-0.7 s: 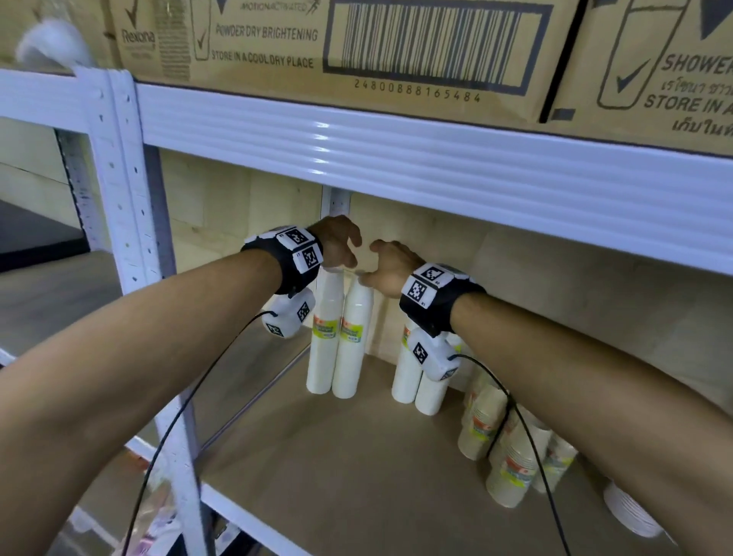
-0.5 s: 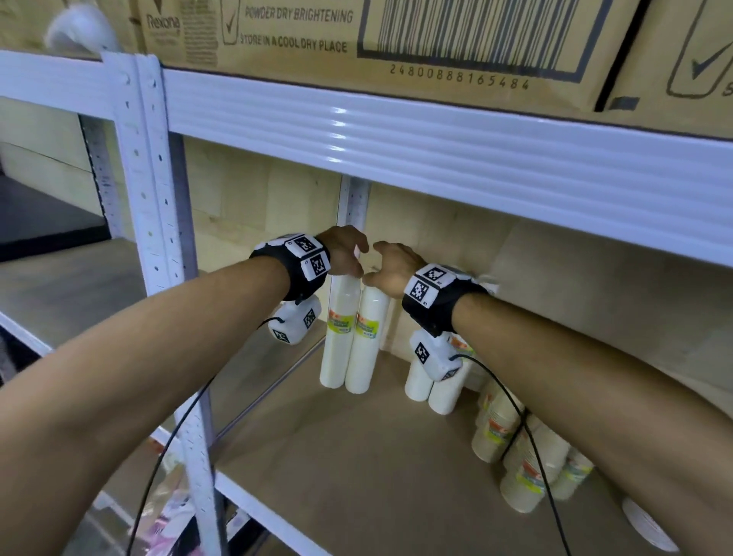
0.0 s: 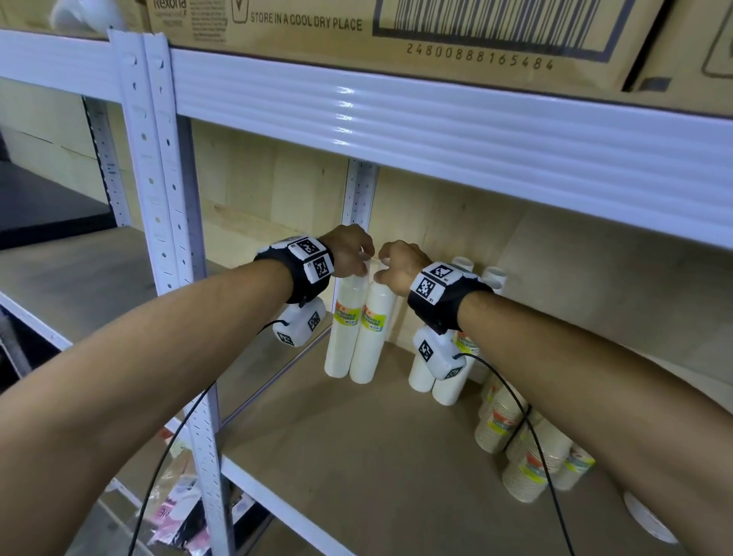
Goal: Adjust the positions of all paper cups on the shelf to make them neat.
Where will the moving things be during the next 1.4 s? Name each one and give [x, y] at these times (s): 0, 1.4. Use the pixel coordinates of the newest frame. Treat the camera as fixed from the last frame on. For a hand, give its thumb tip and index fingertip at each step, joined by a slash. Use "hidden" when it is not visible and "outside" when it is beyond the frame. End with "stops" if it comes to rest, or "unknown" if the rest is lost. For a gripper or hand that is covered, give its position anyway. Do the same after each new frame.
tall sleeve of white paper cups: [346, 322] [429, 351]
tall sleeve of white paper cups: [372, 327] [459, 364]
left hand: [364, 268]/[371, 250] [450, 298]/[460, 283]
right hand: [377, 276]/[385, 268] [468, 309]/[466, 291]

